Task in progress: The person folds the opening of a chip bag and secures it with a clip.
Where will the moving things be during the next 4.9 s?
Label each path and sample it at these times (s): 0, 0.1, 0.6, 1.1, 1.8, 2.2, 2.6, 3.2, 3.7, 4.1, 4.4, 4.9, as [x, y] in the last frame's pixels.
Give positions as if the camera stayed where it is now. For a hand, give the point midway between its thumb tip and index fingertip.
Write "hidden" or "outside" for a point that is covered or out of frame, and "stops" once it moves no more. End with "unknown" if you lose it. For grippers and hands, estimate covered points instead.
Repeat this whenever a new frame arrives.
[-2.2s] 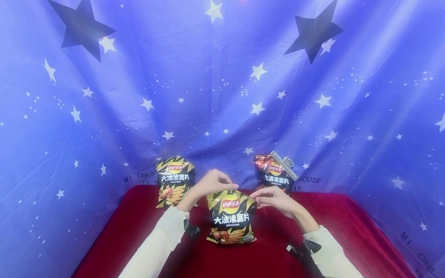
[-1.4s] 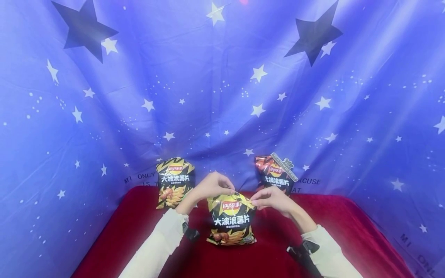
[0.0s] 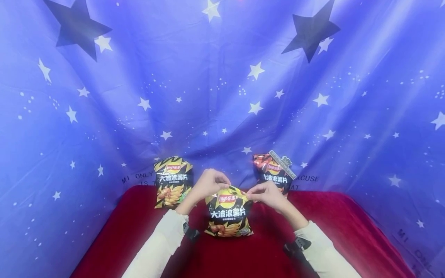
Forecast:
shiny metal bag clip: hidden hidden hidden hidden [318, 252] [318, 252] [318, 253] [317, 248] [315, 246] [294, 213] [281, 201] [268, 187]
right hand: [253, 198] [253, 197] [253, 197] [274, 207] [321, 235] [328, 244] [330, 246] [328, 239] [325, 241] [303, 214] [289, 196] [280, 183]

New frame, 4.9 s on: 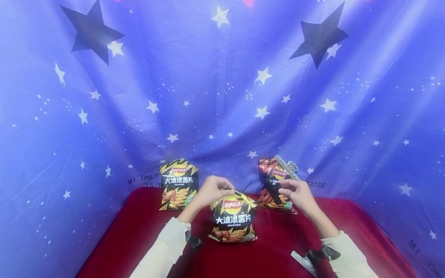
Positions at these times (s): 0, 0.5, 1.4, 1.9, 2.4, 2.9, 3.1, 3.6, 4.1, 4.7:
shiny metal bag clip: [273, 192] [266, 188] [250, 189] [249, 191] [247, 193] stops
right hand: [285, 188] [278, 186] [262, 185] [260, 187] [256, 189] [255, 188] stops

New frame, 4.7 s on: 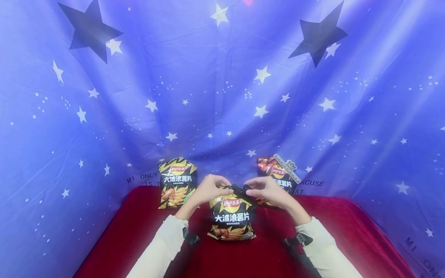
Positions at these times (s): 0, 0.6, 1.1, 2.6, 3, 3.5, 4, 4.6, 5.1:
yellow and black chip bag: [232, 215] [231, 212] [232, 209] [234, 180] stops
shiny metal bag clip: [244, 194] [244, 191] [244, 189] [248, 162] stops
left hand: [238, 191] [231, 188] [220, 197] [226, 174] [228, 173] [227, 176] [229, 178] [229, 178] [209, 166]
right hand: [252, 190] [256, 203] [259, 203] [263, 178] [263, 177] [261, 180] [261, 181] [262, 180] [252, 165]

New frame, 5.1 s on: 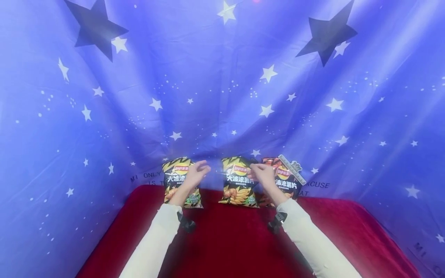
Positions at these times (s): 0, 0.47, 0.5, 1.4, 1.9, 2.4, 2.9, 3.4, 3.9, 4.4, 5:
yellow and black chip bag: [181, 182] [181, 182] [181, 182] [181, 182] [182, 183] [189, 178] [214, 176] [233, 188] [236, 195] [236, 200] [237, 202]
left hand: [213, 166] [182, 157] [180, 157] [172, 178] [173, 177] [180, 171] [201, 173] [219, 182] [225, 187] stops
right hand: [257, 166] [228, 168] [226, 168] [206, 181] [203, 182] [212, 179] [238, 176] [256, 188] [260, 197] [260, 203] [262, 197]

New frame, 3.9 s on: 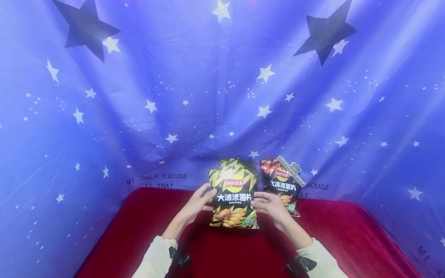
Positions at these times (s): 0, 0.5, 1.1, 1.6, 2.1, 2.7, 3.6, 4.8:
yellow and black chip bag: [233, 198] [233, 203] [233, 205] [231, 209] [231, 211] stops
left hand: [222, 190] [223, 195] [223, 192] [220, 194] [230, 182] [239, 185] stops

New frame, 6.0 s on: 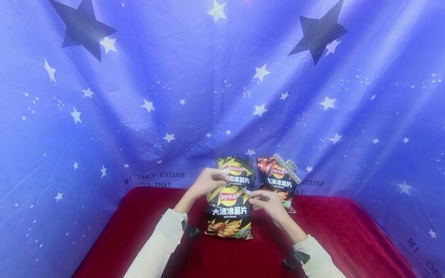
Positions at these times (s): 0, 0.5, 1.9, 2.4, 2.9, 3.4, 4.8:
yellow and black chip bag: [229, 212] [230, 212] [234, 217] [234, 219] [234, 219] [234, 220] [232, 215]
left hand: [233, 182] [234, 183] [234, 189] [237, 189] stops

